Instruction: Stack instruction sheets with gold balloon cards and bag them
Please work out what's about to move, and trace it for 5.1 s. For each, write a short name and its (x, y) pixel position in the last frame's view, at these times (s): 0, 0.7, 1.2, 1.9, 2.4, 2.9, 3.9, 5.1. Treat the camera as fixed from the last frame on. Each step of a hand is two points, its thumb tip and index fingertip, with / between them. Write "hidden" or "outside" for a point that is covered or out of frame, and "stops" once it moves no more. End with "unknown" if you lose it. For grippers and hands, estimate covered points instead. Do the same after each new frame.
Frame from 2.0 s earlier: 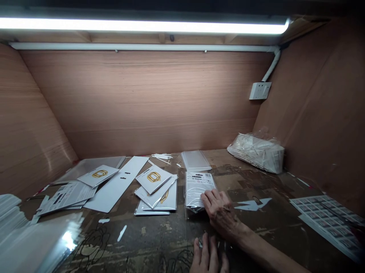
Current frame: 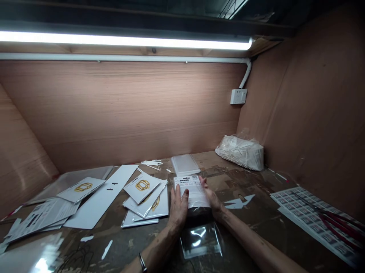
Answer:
stack of cards in clear plastic bag: (192, 197) (189, 199) (187, 203) (189, 206) (190, 225) (189, 239) (185, 214) (185, 210)
left hand: (184, 186)/(175, 183) (216, 259)/(218, 245) (227, 242)/(223, 234) (212, 210)/(204, 192) (217, 234)/(207, 210) (220, 249)/(208, 217) unknown
right hand: (202, 178)/(193, 176) (206, 202)/(198, 188) (205, 225)/(196, 218) (227, 256)/(214, 249) outside outside (211, 266)/(207, 262) unknown

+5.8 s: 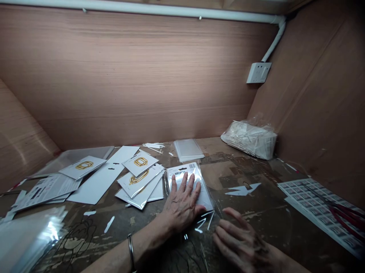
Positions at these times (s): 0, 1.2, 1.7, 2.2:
right hand: (226, 240)/(214, 235) (200, 186)/(203, 186) stops

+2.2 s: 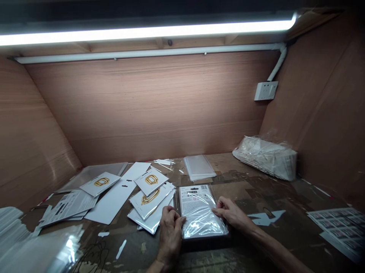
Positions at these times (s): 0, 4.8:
small bunch of gold balloon cards: (88, 193) (219, 192)
left hand: (182, 215)/(181, 223) (149, 177)/(139, 180)
right hand: (213, 208)/(219, 211) (221, 191)/(217, 195)

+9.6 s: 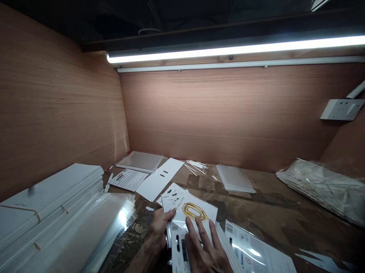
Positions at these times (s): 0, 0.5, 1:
pile of gold balloon cards: (178, 212) (179, 222) (192, 231)
balloon packet with printed back: (254, 252) (254, 252) (249, 261)
left hand: (178, 208)/(177, 204) (173, 199)/(178, 204) (180, 212)/(177, 207)
right hand: (196, 250)/(188, 240) (194, 195)/(195, 193) outside/(254, 236)

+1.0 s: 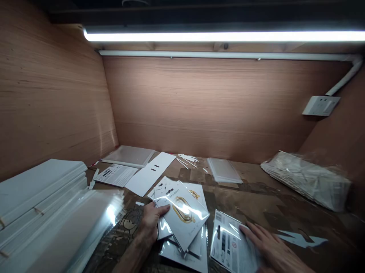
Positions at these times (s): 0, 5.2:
pile of gold balloon cards: (181, 221) (208, 201)
printed instruction sheet: (116, 175) (172, 187)
left hand: (170, 205)/(167, 200) (175, 181)/(174, 165)
right hand: outside/(239, 221) (213, 204)/(206, 201)

